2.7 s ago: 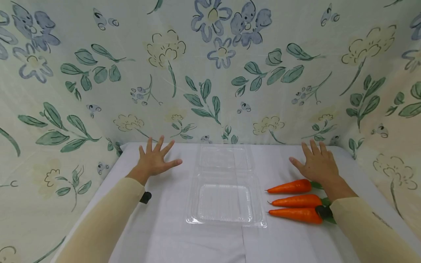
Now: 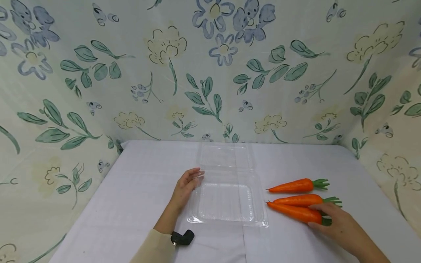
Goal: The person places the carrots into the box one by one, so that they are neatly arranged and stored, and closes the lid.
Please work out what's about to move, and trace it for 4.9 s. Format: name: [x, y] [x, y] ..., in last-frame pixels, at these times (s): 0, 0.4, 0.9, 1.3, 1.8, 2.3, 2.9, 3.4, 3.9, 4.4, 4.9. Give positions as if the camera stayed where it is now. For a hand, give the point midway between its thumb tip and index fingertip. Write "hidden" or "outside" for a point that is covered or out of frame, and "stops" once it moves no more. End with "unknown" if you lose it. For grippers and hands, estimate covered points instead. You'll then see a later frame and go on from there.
orange carrot with green top: [301, 213] [301, 212] [299, 195] [276, 191] [245, 199] [231, 208] [231, 211] stops
right hand: [312, 217] [313, 216] [313, 200] [288, 195] [257, 201] [241, 211] [239, 213] [242, 208] [269, 196] [296, 194] [313, 197]

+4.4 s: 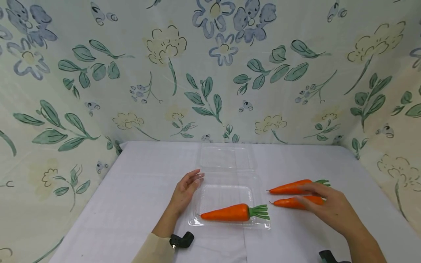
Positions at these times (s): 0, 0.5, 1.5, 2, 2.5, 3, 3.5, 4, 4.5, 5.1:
orange carrot with green top: [296, 203] [303, 203] [303, 201] [303, 197] [298, 192] [284, 190] [271, 189] [258, 191] [246, 191] [236, 194]
right hand: [297, 195] [314, 198] [313, 203] [315, 199] [311, 194] [294, 193] [280, 190] [267, 191] [257, 191] [246, 195]

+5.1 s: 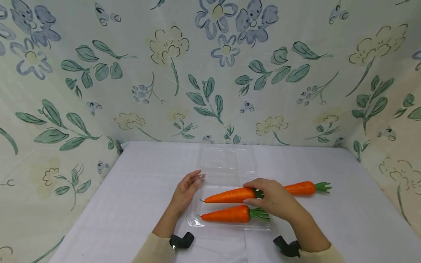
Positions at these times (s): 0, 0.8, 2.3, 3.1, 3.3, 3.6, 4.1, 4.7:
orange carrot with green top: [300, 188] [300, 188] [300, 188] [300, 187] [298, 187] [298, 187] [297, 184] [280, 174]
right hand: [247, 196] [242, 197] [278, 181] [304, 186] [304, 188] [303, 188] [304, 185] [287, 178]

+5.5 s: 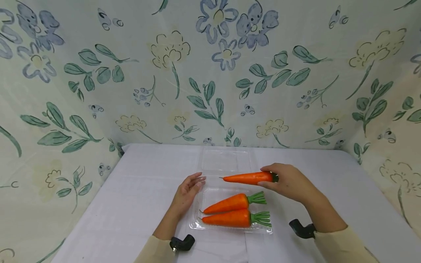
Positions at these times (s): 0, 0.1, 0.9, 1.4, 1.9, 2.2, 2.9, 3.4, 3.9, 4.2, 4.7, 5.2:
orange carrot with green top: [255, 178] [252, 178] [236, 184] [233, 189] stops
right hand: [263, 179] [261, 180] [245, 186] [241, 189] [239, 189] [240, 186] [268, 169] [261, 176] [263, 177] [264, 177] stops

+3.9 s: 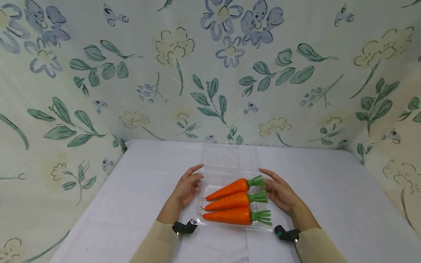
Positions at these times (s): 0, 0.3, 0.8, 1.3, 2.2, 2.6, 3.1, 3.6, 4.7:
orange carrot with green top: [236, 216] [236, 216] [236, 216] [236, 216] [236, 216] [236, 216] [236, 216] [236, 216] [234, 205]
orange carrot with green top: [234, 201] [234, 201] [234, 201] [234, 201] [234, 201] [234, 201] [234, 201] [234, 201] [234, 192]
left hand: [205, 170] [205, 170] [205, 170] [205, 171] [203, 174] [204, 175] [203, 175] [198, 190] [200, 200]
right hand: [265, 175] [266, 175] [267, 176] [268, 177] [269, 179] [270, 179] [272, 188] [275, 212] [273, 206]

